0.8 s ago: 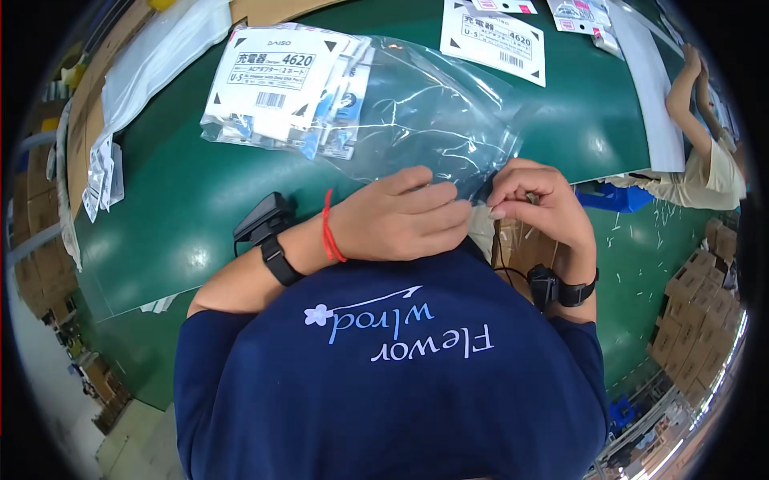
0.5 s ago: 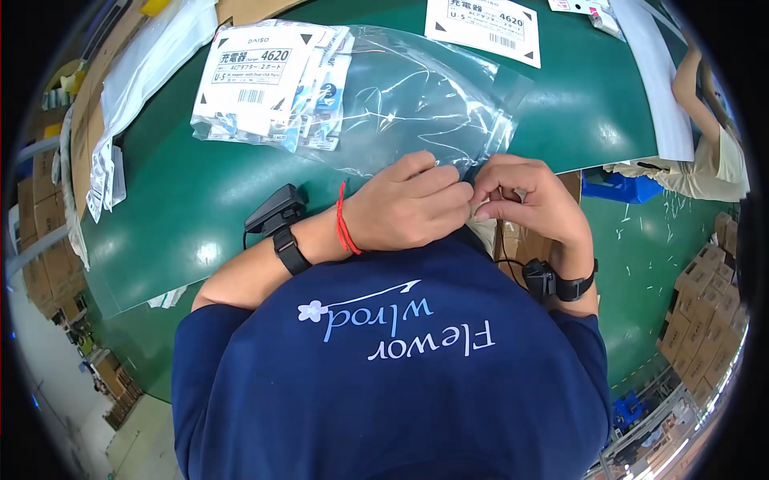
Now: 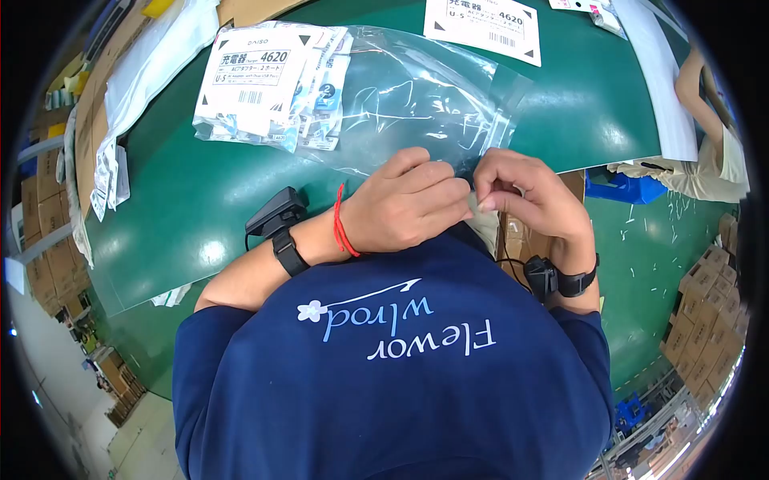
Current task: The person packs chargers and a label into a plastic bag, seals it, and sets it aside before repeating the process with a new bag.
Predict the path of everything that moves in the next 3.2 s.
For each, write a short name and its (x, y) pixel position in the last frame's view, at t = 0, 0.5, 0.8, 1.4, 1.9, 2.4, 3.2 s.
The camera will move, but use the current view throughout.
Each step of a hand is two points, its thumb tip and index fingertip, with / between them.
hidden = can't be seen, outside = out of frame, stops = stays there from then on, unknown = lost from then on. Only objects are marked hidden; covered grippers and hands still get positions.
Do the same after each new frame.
clear plastic bag with chargers and label: (348, 96) (359, 93) (379, 90) (344, 97) (328, 104) (300, 119) (254, 79)
left hand: (458, 214)/(457, 206) (449, 220)/(443, 209) (444, 227)/(441, 207) (344, 178)/(336, 166) (328, 181)/(326, 174) (311, 193)/(306, 169) (228, 119)/(241, 106)
right hand: (486, 202)/(489, 196) (675, 168)/(670, 159) (574, 188)/(572, 189) (664, 187)/(674, 186) (447, 44)/(428, 21) (411, 107)/(359, 75) (303, 65)/(293, 65)

